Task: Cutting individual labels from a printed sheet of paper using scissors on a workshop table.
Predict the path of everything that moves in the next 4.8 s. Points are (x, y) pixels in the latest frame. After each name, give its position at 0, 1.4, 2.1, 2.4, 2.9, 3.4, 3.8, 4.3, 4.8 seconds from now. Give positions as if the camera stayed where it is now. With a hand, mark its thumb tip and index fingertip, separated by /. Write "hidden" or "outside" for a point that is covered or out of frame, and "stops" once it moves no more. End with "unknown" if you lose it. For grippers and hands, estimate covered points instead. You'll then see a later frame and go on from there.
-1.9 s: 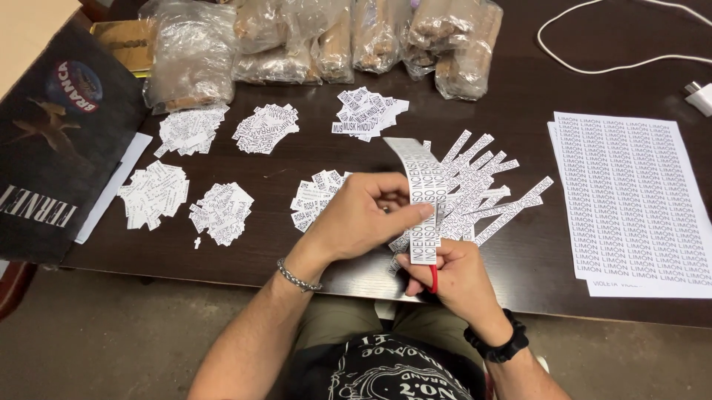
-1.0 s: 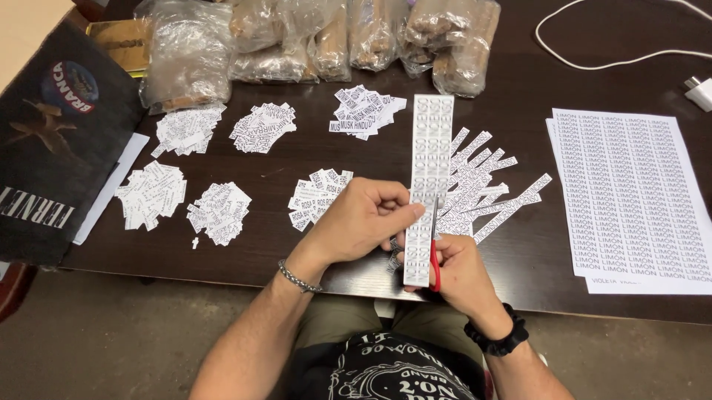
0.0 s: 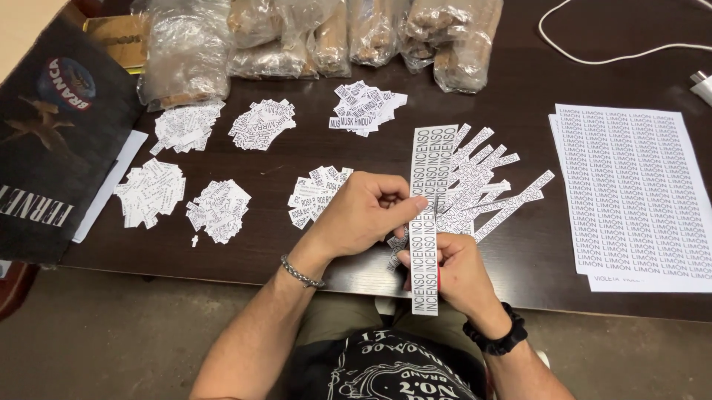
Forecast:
red-handled scissors: (437, 244) (434, 241) (431, 242) (433, 236) (441, 207) (495, 196) (429, 259) (425, 256) (425, 254)
INCIENSO label strip, initially wide: (426, 219) (419, 254) (415, 252) (416, 257) (409, 240) (440, 197) (385, 138) (405, 150) (406, 150)
left hand: (419, 205)/(411, 221) (420, 203)/(413, 220) (413, 207)/(407, 216) (415, 196)/(410, 209) (414, 186)/(406, 202) (420, 248)/(415, 245) (401, 170)/(385, 190) (416, 186)/(385, 205) (419, 187)/(384, 203)
right hand: (396, 259)/(403, 261) (399, 258)/(404, 250) (401, 254)/(404, 248) (402, 252)/(406, 244) (415, 218)/(419, 221) (443, 195)/(459, 183) (402, 273)/(397, 253) (396, 275)/(391, 256) (397, 273)/(394, 260)

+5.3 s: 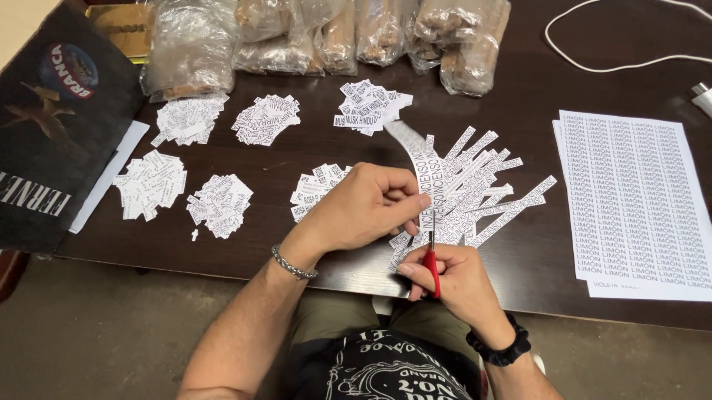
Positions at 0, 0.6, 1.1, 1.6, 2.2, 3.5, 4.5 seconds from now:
INCIENSO label strip, initially wide: (425, 163) (426, 168) (424, 180) (421, 184) (428, 175) (425, 212) (421, 237)
left hand: (430, 201)/(413, 222) (428, 211)/(420, 228) (425, 219)/(419, 235) (411, 210)/(412, 215) (415, 209)/(416, 221) (422, 207)/(412, 222) (419, 197)/(410, 212)

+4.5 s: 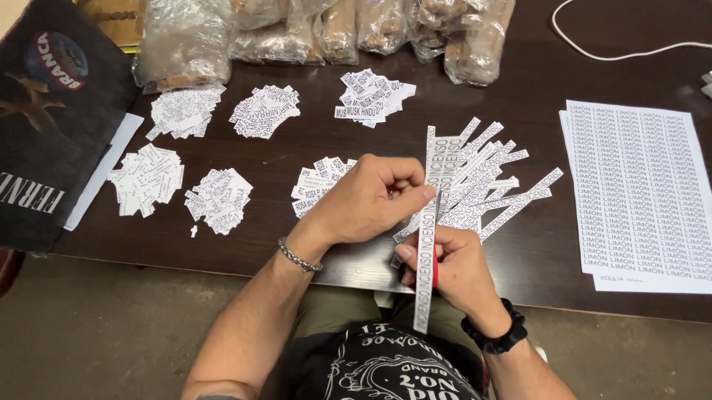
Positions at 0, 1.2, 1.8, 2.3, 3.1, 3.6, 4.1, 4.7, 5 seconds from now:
red-handled scissors: (435, 241) (438, 235) (441, 220) (439, 248) (461, 268) (542, 282) (512, 265) (490, 226) (495, 217)
INCIENSO label strip, initially wide: (427, 233) (430, 251) (426, 255) (365, 213) (427, 246) (512, 275) (479, 253) (392, 250) (386, 237)
pile of long paper strips: (473, 187) (473, 187) (473, 187) (472, 181) (516, 177) stops
pile of ROSA BULGARA labels: (319, 184) (319, 184) (319, 184) (319, 184) (319, 184) (332, 187) (313, 167) stops
left hand: (426, 192)/(416, 207) (431, 195)/(421, 210) (431, 194)/(425, 208) (352, 174)/(359, 190) (419, 243)/(408, 264) (381, 197)/(365, 153) (438, 273)/(436, 239) (367, 256)/(360, 283) (324, 263)/(340, 238)
right hand: (399, 250)/(401, 256) (400, 248)/(402, 252) (404, 230)/(411, 236) (403, 274)/(414, 179) (424, 276)/(430, 251) (484, 275)/(495, 269) (460, 259)/(462, 250) (442, 233)/(447, 220) (442, 220)/(451, 216)

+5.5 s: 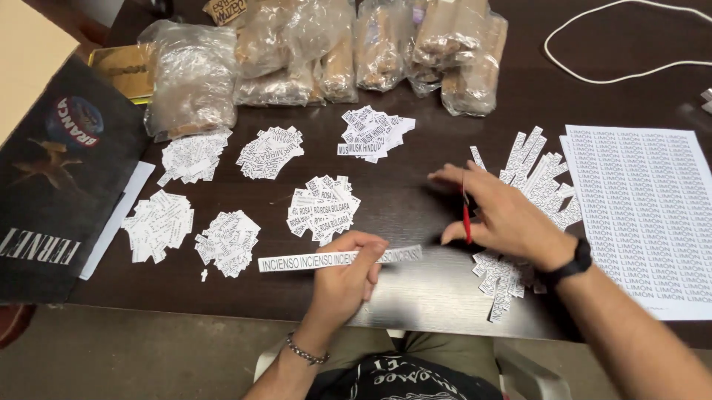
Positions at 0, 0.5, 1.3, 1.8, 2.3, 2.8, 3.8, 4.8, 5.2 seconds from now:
red-handled scissors: (466, 213) (570, 210) (477, 158) (476, 159) (516, 141) (538, 133) (482, 157) (531, 139) (542, 134)
INCIENSO label strip, initially wide: (342, 260) (377, 187) (437, 120) (436, 119) (427, 129) (437, 112) (457, 120) (454, 134) (462, 128)
pile of long paper strips: (525, 211) (552, 243) (596, 166) stops
left hand: (379, 244)/(387, 246) (415, 181)/(410, 174) (481, 118)/(477, 121) (482, 118)/(478, 120) (483, 138)/(479, 136) (460, 125)/(456, 126) (481, 126)/(474, 139) (495, 145)/(475, 142) (476, 131)/(472, 131)
right hand: (430, 245)/(435, 176) (520, 238)/(524, 198) (451, 168)/(446, 170) (453, 168)/(448, 168) (477, 146)/(492, 126) (498, 136)/(507, 127) (454, 163)/(450, 167) (495, 139)/(501, 131) (500, 139)/(513, 127)

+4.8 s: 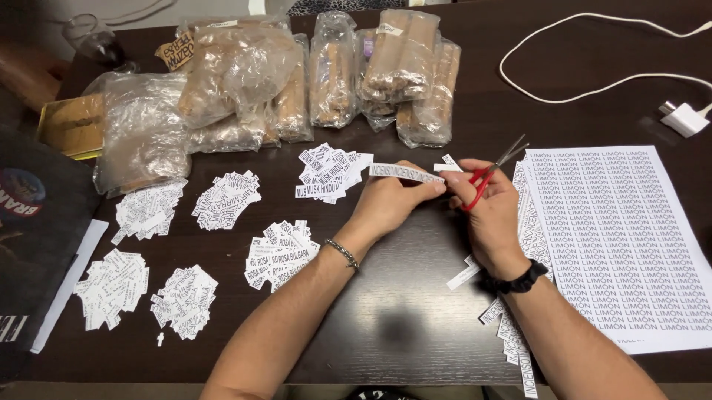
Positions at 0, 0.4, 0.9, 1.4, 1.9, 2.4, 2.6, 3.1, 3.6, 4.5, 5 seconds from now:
red-handled scissors: (487, 174) (498, 169) (436, 201) (435, 200) (485, 177) (436, 204) (435, 201) (436, 201) (436, 199) (677, 160) (537, 324)
INCIENSO label strip, initially wide: (408, 173) (416, 168) (421, 159) (421, 163) (419, 176) (421, 149) (436, 163) (437, 165) (420, 166) (419, 171) (419, 171)
left hand: (447, 187)/(431, 180) (428, 173)/(424, 171) (429, 160)/(429, 169) (431, 164)/(431, 171) (443, 179)/(437, 178) (411, 151)/(416, 157) (427, 162)/(431, 171) (430, 165)/(433, 175) (430, 165)/(433, 174) (437, 225)/(439, 198) outside/(416, 344)
right hand: (450, 177)/(457, 166) (455, 176)/(469, 161) (405, 213)/(405, 210) (408, 209)/(408, 213) (447, 180)/(457, 167) (412, 210)/(410, 205) (404, 211)/(405, 210) (405, 208)/(406, 213) (409, 211)/(411, 218) (667, 174)/(593, 156) (510, 360)/(477, 303)

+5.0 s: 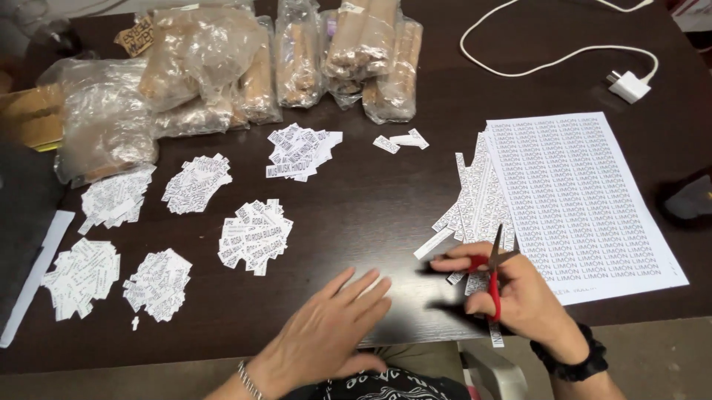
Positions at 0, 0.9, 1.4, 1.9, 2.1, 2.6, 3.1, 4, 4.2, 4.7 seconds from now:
red-handled scissors: (493, 270) (492, 229) (473, 239) (414, 299) (431, 260) (421, 155) (406, 165) (415, 159) (449, 138) (410, 166)
narrow INCIENSO label strip: (434, 243) (434, 243) (397, 307) (348, 301) (346, 272) (338, 168) (360, 122) (345, 130) (359, 136) (365, 113)
left hand: (388, 369)/(387, 304) (414, 361)/(408, 274) (358, 345)/(362, 342) (302, 299)/(288, 276) (278, 267)/(262, 237) (376, 172)/(382, 187) (388, 108)/(393, 125) (387, 117)/(392, 132) (402, 133)/(397, 150) (377, 105)/(382, 119)
right hand: (468, 303)/(441, 259) (469, 255)/(449, 210) (438, 266)/(431, 228) (378, 312)/(383, 297) (398, 279)/(402, 264) (394, 177)/(398, 153) (378, 179)/(377, 169) (390, 165)/(390, 165) (411, 144)/(422, 133) (387, 171)/(384, 166)

